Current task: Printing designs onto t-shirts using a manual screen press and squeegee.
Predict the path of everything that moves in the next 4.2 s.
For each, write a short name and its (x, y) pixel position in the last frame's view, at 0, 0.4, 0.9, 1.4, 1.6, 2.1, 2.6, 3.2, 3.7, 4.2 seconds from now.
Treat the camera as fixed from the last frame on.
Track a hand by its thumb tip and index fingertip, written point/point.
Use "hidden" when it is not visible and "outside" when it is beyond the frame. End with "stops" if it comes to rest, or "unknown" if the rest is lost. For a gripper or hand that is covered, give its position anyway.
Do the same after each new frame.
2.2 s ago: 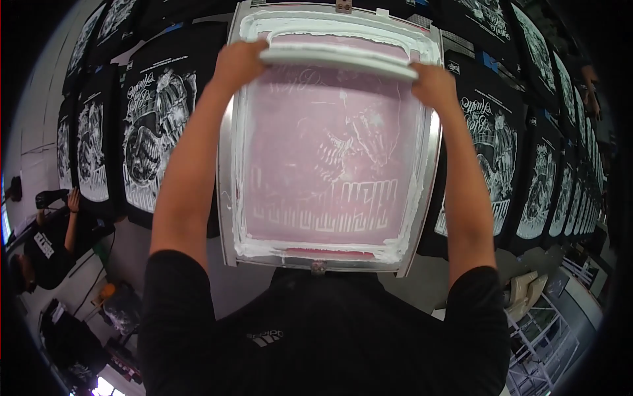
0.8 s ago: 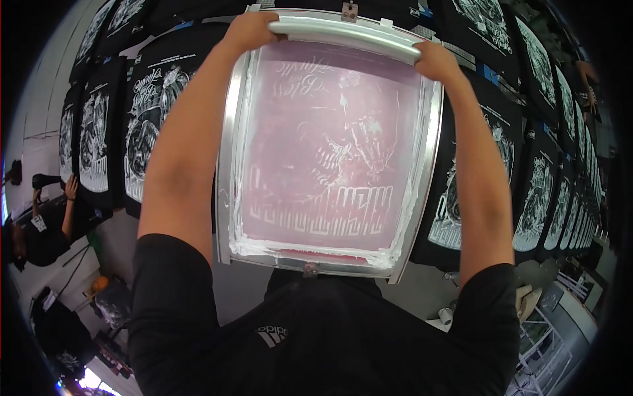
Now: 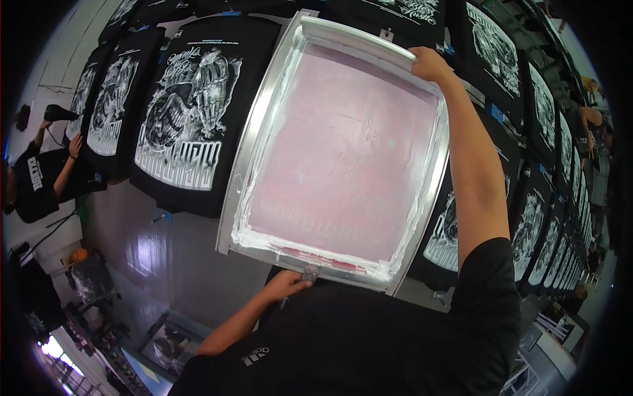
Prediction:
aluminum-handled squeegee: (358, 45) (331, 219) (309, 255) (340, 226) (389, 258) (456, 262) (456, 248) (460, 283) (502, 153) (508, 151)
aluminum-framed printing screen: (341, 153) (349, 135) (341, 143) (355, 147) (400, 178) (465, 207) (463, 201) stops
left hand: (311, 283)/(300, 288) (315, 274)/(308, 278) (299, 275)/(287, 272) (233, 192)/(237, 185) (277, 229)/(277, 218) (394, 247)/(385, 237) (395, 230)/(386, 220) (426, 280)/(431, 269) (467, 134)/(471, 124) (479, 138)/(484, 130)
right hand: (418, 67)/(407, 54) (376, 234)/(369, 221) (375, 275)/(373, 263) (416, 256)/(419, 241) (453, 281)/(457, 268) (496, 281)/(498, 272) (495, 269)/(497, 259) (488, 289)/(488, 282) (523, 177)/(523, 170) (530, 169)/(528, 161)

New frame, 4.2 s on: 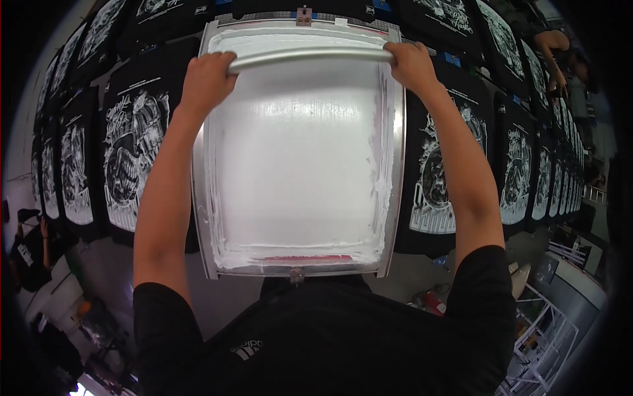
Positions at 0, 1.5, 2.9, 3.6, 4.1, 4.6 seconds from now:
aluminum-handled squeegee: (311, 55) (265, 134) (288, 48) (229, 194) (287, 139) (301, 116)
left hand: (231, 72)/(233, 59) (199, 193)/(196, 177) (212, 60)/(219, 49) (244, 265)/(232, 263) (245, 209)/(235, 198) (232, 130)/(238, 111)
right hand: (397, 62)/(386, 52) (356, 92)/(340, 80) (378, 59)/(366, 46) (250, 105)/(235, 113) (352, 69)/(334, 68) (378, 128)/(371, 118)

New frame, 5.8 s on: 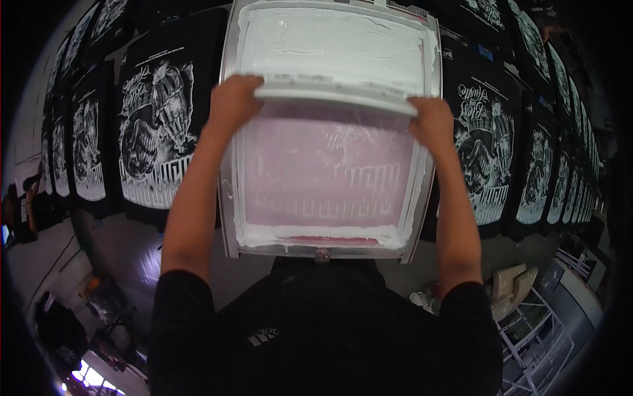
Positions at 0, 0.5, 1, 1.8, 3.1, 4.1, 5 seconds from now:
aluminum-handled squeegee: (335, 94) (333, 141) (325, 250) (335, 99) outside (322, 62) (331, 239)
aluminum-framed printing screen: (331, 121) (331, 121) (331, 121) (331, 121) (331, 121) (330, 123) (344, 145)
left hand: (256, 101)/(261, 82) (245, 148)/(241, 128) (254, 255)/(258, 241) (244, 118)/(232, 101) (271, 0)/outside (324, 265)/(319, 269) (244, 257)/(242, 253)
right hand: (417, 119)/(410, 103) (431, 160)/(422, 140) (395, 256)/(391, 240) (425, 131)/(420, 114) (423, 22)/(411, 9) (382, 72)/(364, 60) (405, 248)/(404, 235)

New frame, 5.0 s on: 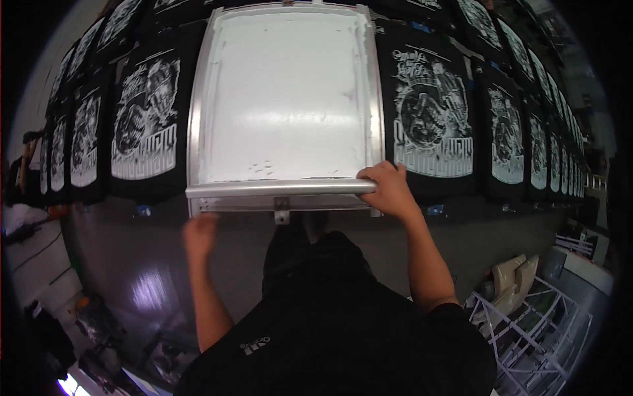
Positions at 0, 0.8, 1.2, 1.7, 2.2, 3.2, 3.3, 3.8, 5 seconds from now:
aluminum-handled squeegee: (287, 188) (421, 178) (437, 167) (431, 164) (452, 181) (455, 167) (453, 192) (442, 160) (444, 201)
aluminum-framed printing screen: (287, 99) (422, 109) (433, 114) (423, 119) (419, 112) stops
left hand: (209, 218)/(208, 218) (322, 174)/(318, 168) (358, 164)/(346, 164) (354, 160)/(342, 158) (411, 177)/(412, 164) (405, 164)/(410, 150) (407, 202)/(412, 188) (391, 166)/(399, 151) (394, 210)/(401, 195)
right hand: (364, 191)/(360, 178) (480, 188)/(481, 179) (488, 173)/(488, 164) (483, 170)/(482, 162) (486, 187)/(483, 180) (491, 165)/(489, 156) (488, 194)/(486, 184) (478, 174)/(476, 160) (479, 205)/(475, 191)

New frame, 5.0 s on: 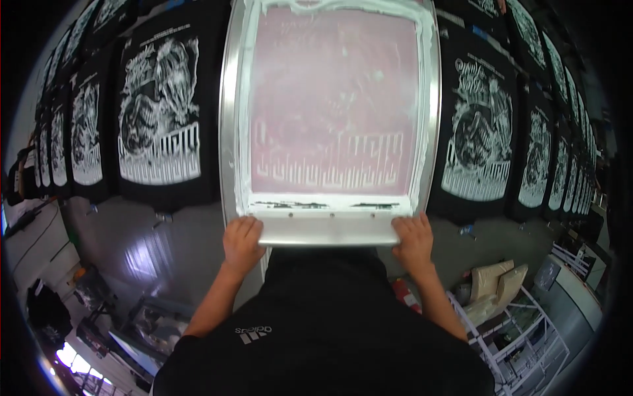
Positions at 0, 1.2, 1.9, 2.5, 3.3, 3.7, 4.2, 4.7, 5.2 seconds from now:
aluminum-handled squeegee: (330, 226) (328, 215) outside outside (331, 219) (326, 209) (352, 180) (470, 199) (469, 183)
aluminum-framed printing screen: (332, 103) (332, 103) (332, 103) (332, 96) (334, 105) (337, 115) (351, 121) (492, 146) (478, 145)
left hand: (255, 229)/(259, 215) (253, 227)/(255, 214) (272, 0)/outside (322, 251)/(314, 254) (333, 239)/(327, 244) (306, 243)/(298, 245) (229, 178)/(227, 167) (404, 190)/(392, 177) (402, 172)/(387, 162)
right hand: (403, 234)/(397, 215) (406, 227)/(398, 211) (417, 17)/(406, 6) outside (370, 227)/(358, 214) (393, 220)/(394, 204) (438, 192)/(439, 177) (514, 213)/(516, 204) (512, 196)/(512, 186)

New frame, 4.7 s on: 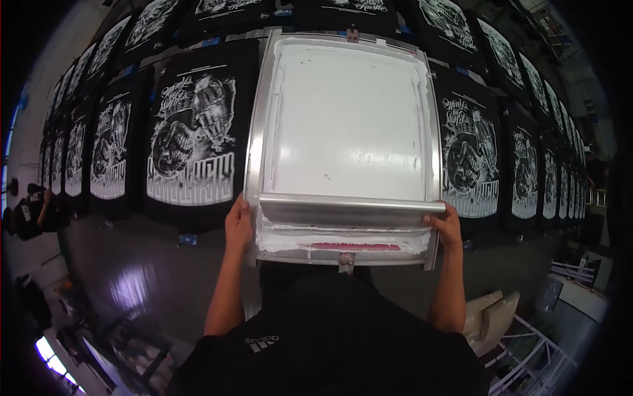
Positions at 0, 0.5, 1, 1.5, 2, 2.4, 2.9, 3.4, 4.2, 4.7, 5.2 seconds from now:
aluminum-handled squeegee: (350, 211) (351, 194) (348, 195) (358, 195) (348, 81) (352, 219) (351, 227) (348, 58) (350, 240) (349, 55) (350, 230)
left hand: (243, 200)/(244, 192) (248, 186)/(246, 181) (255, 188)/(249, 180) (294, 187)/(289, 177) (285, 86)/(291, 74) (279, 225)/(283, 210) (282, 230)/(288, 218) (298, 61)/(293, 49) (282, 246)/(288, 232) (306, 56)/(300, 46) (282, 235)/(285, 223)
right hand: (423, 219)/(427, 209) (422, 201)/(423, 190) (419, 202)/(420, 189) (427, 207)/(420, 198) (405, 94)/(399, 85) (425, 223)/(417, 209) (413, 234)/(407, 219) (409, 75)/(401, 64) (412, 246)/(406, 229) (416, 72)/(409, 61) (420, 232)/(410, 220)

